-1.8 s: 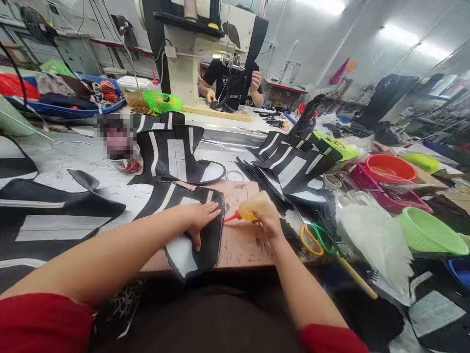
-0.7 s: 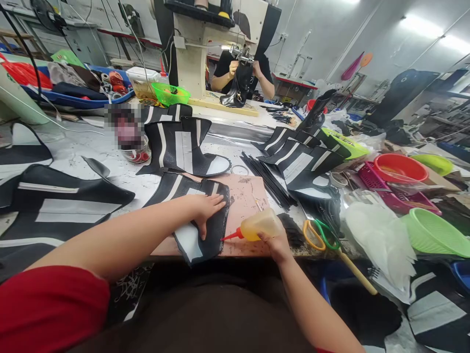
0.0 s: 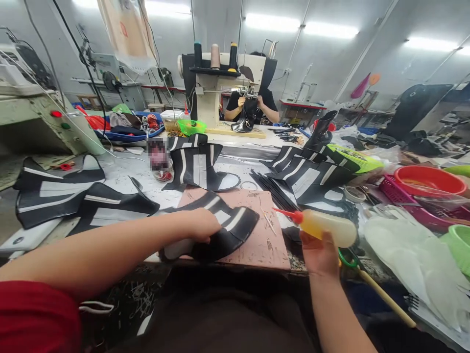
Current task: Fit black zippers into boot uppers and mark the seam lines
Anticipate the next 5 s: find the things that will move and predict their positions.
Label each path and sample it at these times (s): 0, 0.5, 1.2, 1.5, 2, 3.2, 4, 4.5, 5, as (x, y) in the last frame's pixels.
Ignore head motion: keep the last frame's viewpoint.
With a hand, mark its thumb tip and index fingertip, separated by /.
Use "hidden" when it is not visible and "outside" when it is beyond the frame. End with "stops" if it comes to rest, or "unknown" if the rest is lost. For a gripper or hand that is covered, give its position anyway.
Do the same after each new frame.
glue squeeze bottle with red nozzle: (323, 227) (326, 234) (280, 209) (277, 212) (278, 210) (286, 225) (287, 235) (287, 235) (342, 232)
black boot upper with white strips: (213, 222) (213, 211) (210, 210) (210, 211) (210, 211) (210, 211) (210, 211) (210, 211) (206, 212)
left hand: (206, 240)/(211, 237) (227, 215)/(227, 214) (241, 251)/(243, 226) (241, 251)/(243, 227) (243, 252)/(242, 227) (242, 251)/(243, 227) (242, 252)/(243, 228) (243, 252)/(243, 227) (226, 223)/(235, 223)
right hand: (324, 229)/(322, 218) (323, 235)/(315, 227) (274, 212)/(287, 209) (271, 216)/(285, 214) (273, 215)/(284, 210) (283, 233)/(285, 224) (286, 241)/(288, 232) (286, 243)/(288, 229) (338, 221)/(342, 231)

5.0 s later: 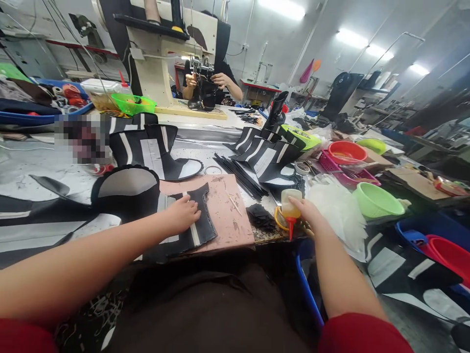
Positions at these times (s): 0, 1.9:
black boot upper with white strips: (162, 211) (144, 229)
left hand: (187, 218)/(198, 216) (139, 259)/(146, 255)
right hand: (288, 197)/(292, 204) (243, 295)/(241, 284)

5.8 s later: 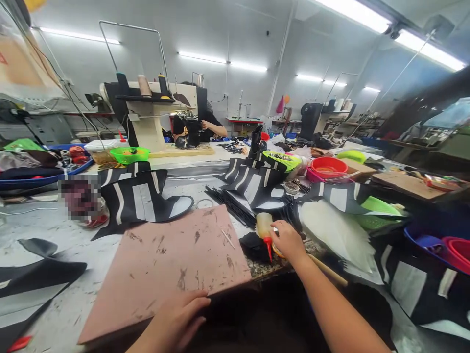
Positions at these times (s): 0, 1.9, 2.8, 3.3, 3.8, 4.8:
glue squeeze bottle with red nozzle: (265, 229) (200, 190) (299, 190) (305, 202) stops
black zipper: hidden hidden hidden hidden (300, 211) (195, 274)
right hand: (271, 231)/(270, 226) (199, 187)/(197, 188) (298, 188)/(292, 187) (287, 233)/(288, 221) (305, 212)/(305, 215) (210, 297)/(205, 284)

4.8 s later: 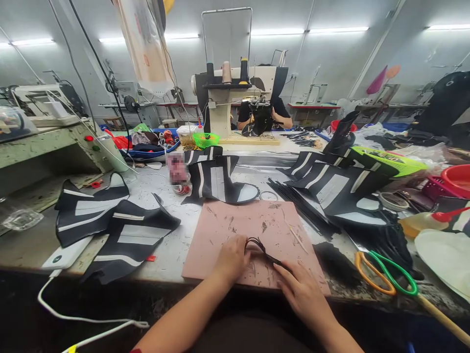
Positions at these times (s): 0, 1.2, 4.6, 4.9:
black boot upper with white strips: (136, 236) (136, 236) (235, 328) (237, 323)
black zipper: (264, 253) (265, 262) (308, 280) (306, 258)
left hand: (246, 249)/(249, 243) (240, 261)/(239, 266) outside outside
right hand: (281, 280)/(273, 265) (258, 272)/(249, 269) (268, 281)/(264, 263) (272, 253)/(273, 257)

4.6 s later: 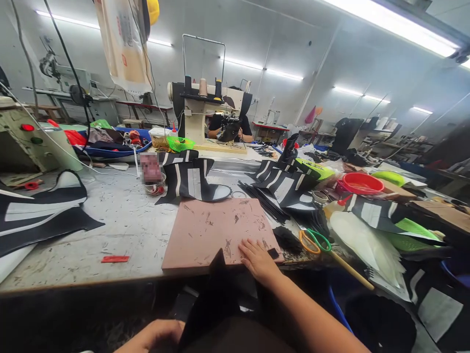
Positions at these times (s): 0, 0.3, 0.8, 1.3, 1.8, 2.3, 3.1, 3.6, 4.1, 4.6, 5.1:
black boot upper with white strips: (217, 299) (219, 291) (213, 290) (229, 285) (241, 283) (251, 270) (244, 271) (234, 254) (222, 243) stops
black zipper: (270, 253) (269, 237) (231, 238) stops
left hand: outside (191, 352)/(199, 350) outside (200, 339)/(204, 342) (213, 326)/(225, 323) (222, 293)/(233, 289) (233, 292)/(233, 261) (216, 271)/(222, 270) (207, 261)/(211, 261) (208, 262)/(212, 261) (207, 264)/(211, 263)
right hand: (241, 262)/(238, 249) (244, 237)/(245, 242) (238, 231)/(225, 230) (237, 248)/(231, 249) (252, 256)/(238, 246) (252, 258)/(240, 251) (235, 268)/(235, 267) (230, 262)/(238, 271) (221, 249)/(224, 252) (222, 252)/(226, 255) (226, 250)/(231, 252)

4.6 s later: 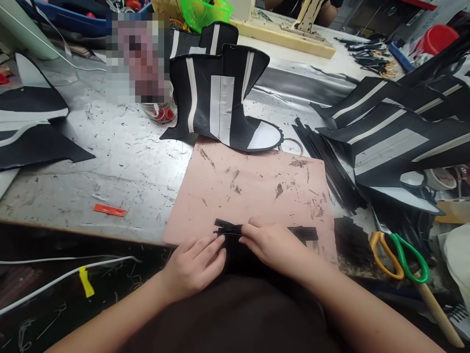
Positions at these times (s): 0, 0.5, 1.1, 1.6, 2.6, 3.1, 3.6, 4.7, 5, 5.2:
black boot upper with white strips: (246, 261) (245, 261) (251, 260) (262, 254) (283, 253) (287, 255) (283, 262) (249, 238) (244, 239) (241, 237)
black zipper: (261, 232) (260, 232) (262, 230) (262, 227) (263, 227) (261, 225) stops
scissors with orange and green handles: (394, 252) (394, 252) (394, 252) (394, 252) (394, 252) (394, 252) (394, 252) (385, 304) (327, 289) (321, 283)
left hand: (219, 255)/(224, 253) (217, 256)/(222, 250) (239, 269)/(238, 237) (246, 267)/(244, 234) (262, 273)/(268, 243) (268, 275)/(280, 242) (285, 242)/(288, 240) (292, 241)/(304, 232) stops
right hand: (242, 238)/(246, 241) (248, 238)/(255, 240) (250, 232)/(253, 236) (277, 230)/(283, 239) (302, 235)/(309, 232) (300, 232)/(312, 239) (301, 230)/(309, 236) (371, 289)/(369, 259) (317, 281)/(305, 265) (310, 268)/(300, 259)

